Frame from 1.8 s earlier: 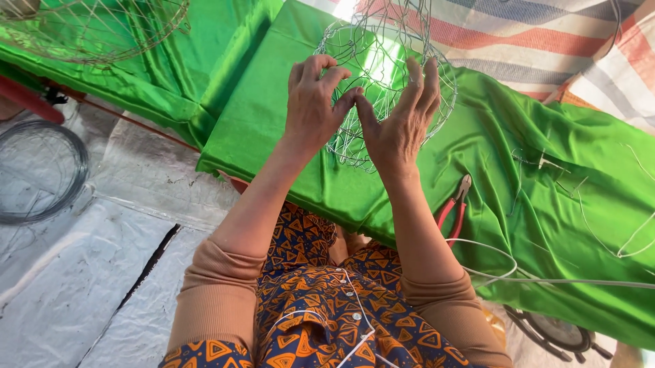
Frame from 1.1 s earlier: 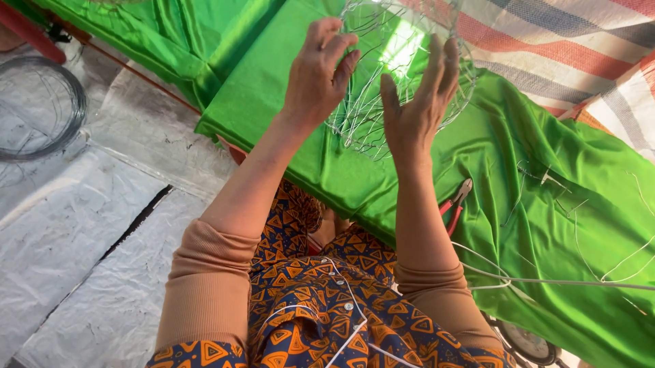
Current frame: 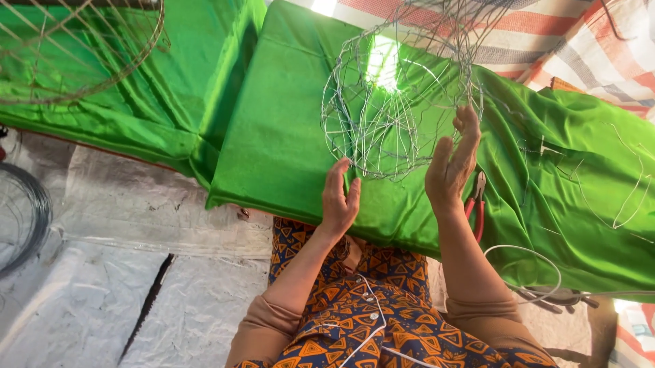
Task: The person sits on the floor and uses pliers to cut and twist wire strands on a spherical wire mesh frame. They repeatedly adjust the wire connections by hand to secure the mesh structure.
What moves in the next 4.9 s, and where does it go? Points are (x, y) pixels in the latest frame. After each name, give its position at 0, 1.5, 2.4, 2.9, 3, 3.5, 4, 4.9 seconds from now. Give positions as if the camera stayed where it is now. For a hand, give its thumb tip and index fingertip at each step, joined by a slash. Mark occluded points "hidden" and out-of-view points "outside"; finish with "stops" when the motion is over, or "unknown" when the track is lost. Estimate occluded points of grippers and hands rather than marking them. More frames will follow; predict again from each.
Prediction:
spherical silver wire mesh frame: (399, 100) (426, 118) (438, 115) (436, 112) (428, 114) (426, 121) (421, 123) (418, 115)
left hand: (359, 178)/(350, 161) (419, 120)/(432, 98) (447, 120)/(420, 89) (426, 116)/(420, 97) (423, 111)/(420, 100) (422, 124)/(425, 108) (424, 123)/(419, 124) (423, 116)/(415, 128)
right hand: (450, 138)/(472, 106) (452, 148)/(468, 121) (442, 154)/(466, 128) (451, 150)/(474, 124) (476, 139)/(491, 118) (454, 100)/(450, 88) (474, 85)/(454, 103) (414, 181)/(423, 172)

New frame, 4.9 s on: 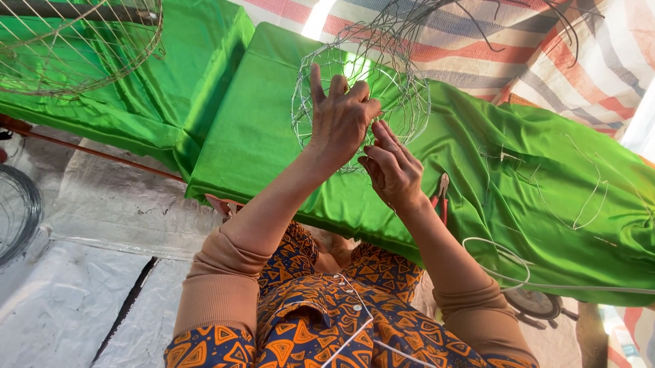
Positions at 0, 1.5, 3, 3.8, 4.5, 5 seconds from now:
spherical silver wire mesh frame: (362, 102) (370, 98) (380, 103) stops
left hand: (371, 107)/(364, 116) (359, 88)/(362, 94) (381, 94)/(385, 107) (396, 99)/(381, 115) (382, 83)/(376, 105) (390, 87)/(367, 117)
right hand: (359, 157)/(367, 149) (392, 120)/(387, 108) (391, 124)/(383, 118) (387, 144)/(385, 122) (376, 155)/(384, 116) (371, 154)/(380, 121)

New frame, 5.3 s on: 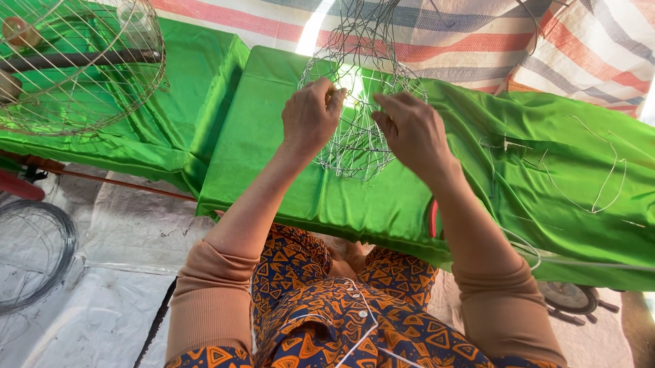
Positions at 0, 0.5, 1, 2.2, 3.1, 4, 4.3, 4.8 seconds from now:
left hand: (344, 90)/(334, 98) (345, 104)/(341, 112) (344, 106)/(342, 112) (375, 105)/(357, 103) (368, 103)/(353, 98) (372, 134)/(366, 115) (371, 139)/(369, 119) (387, 104)/(377, 103)
right hand: (373, 114)/(373, 98) (360, 115)/(354, 108) (366, 101)/(366, 82) (373, 148)/(395, 160) (410, 135)/(396, 129) (437, 46)/(417, 61) outside/(403, 13) outside

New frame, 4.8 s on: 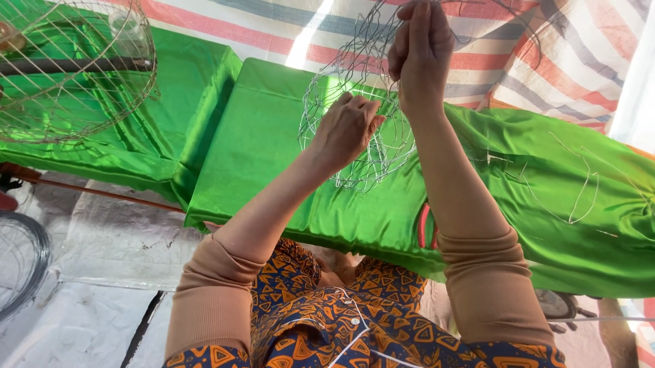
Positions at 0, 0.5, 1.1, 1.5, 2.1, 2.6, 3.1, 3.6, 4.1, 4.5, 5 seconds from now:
spherical silver wire mesh frame: (362, 121) (367, 124) (366, 128) (362, 127) (366, 129) (365, 132) stops
left hand: (382, 119)/(372, 117) (377, 119)/(372, 124) (380, 103)/(379, 116) (374, 103)/(364, 120) (383, 102)/(383, 98) (386, 107)/(382, 114) (355, 137)/(353, 137) (352, 143)/(355, 135) (354, 145)/(362, 131) (354, 142)/(368, 131) (352, 140)/(356, 126)
right hand: (424, 7)/(400, 23) outside/(402, 13) outside/(407, 15) (407, 2)/(390, 10) (413, 20)/(398, 31) (418, 81)/(442, 47) (378, 122)/(375, 113) (374, 123)/(368, 119) (369, 125)/(371, 122) (376, 115)/(373, 115) (382, 120)/(381, 112)

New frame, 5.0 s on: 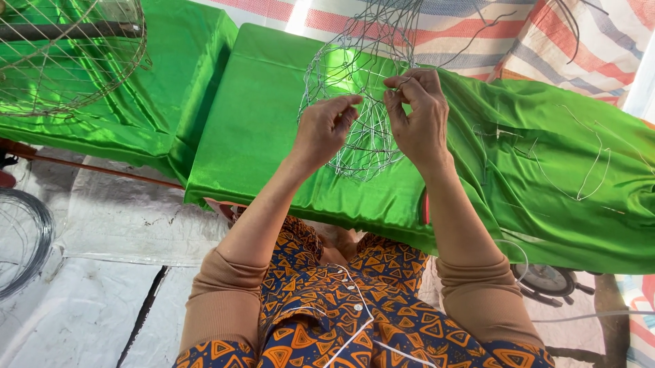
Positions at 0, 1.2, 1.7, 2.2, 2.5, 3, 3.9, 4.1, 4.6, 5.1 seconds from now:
left hand: (355, 114)/(359, 98) (366, 93)/(362, 69) (371, 107)/(367, 89) (374, 107)/(364, 71) (371, 105)/(363, 71) (373, 109)/(352, 65) (376, 123)/(376, 109) (373, 122)/(375, 109) (376, 117)/(378, 107) (377, 122)/(374, 129)
right hand: (388, 90)/(387, 83) (374, 88)/(379, 82) (392, 73)/(396, 68) (386, 103)/(406, 54) (376, 104)/(396, 61) (376, 109)/(394, 59) (379, 112)/(391, 97) (395, 96)/(383, 97) (399, 95)/(391, 95) (390, 94)/(383, 103)

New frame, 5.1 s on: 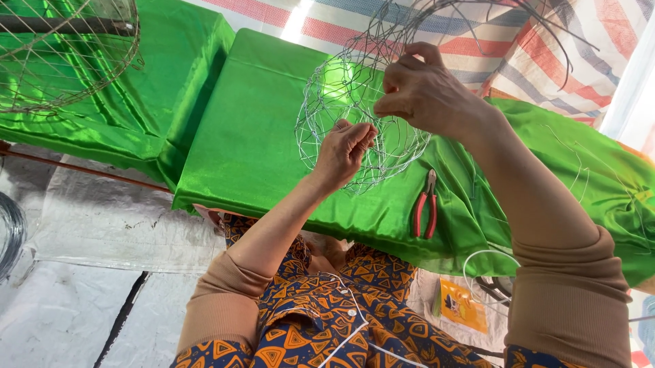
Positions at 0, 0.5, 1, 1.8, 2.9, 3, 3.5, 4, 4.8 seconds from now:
left hand: (375, 136)/(371, 142) (374, 143)/(373, 124) (368, 139)/(373, 120) (363, 134)/(375, 119) (357, 155)/(342, 151) (358, 152)/(342, 150) (354, 153)/(341, 154) (350, 154)/(342, 157) (370, 114)/(369, 110)
right hand: (389, 109)/(382, 118) (392, 117)/(390, 114) (403, 87)/(409, 80) (379, 102)/(383, 107) (370, 137)/(356, 129) (360, 143)/(355, 126) (361, 135)/(344, 134) (356, 135)/(350, 139) (429, 79)/(424, 70)

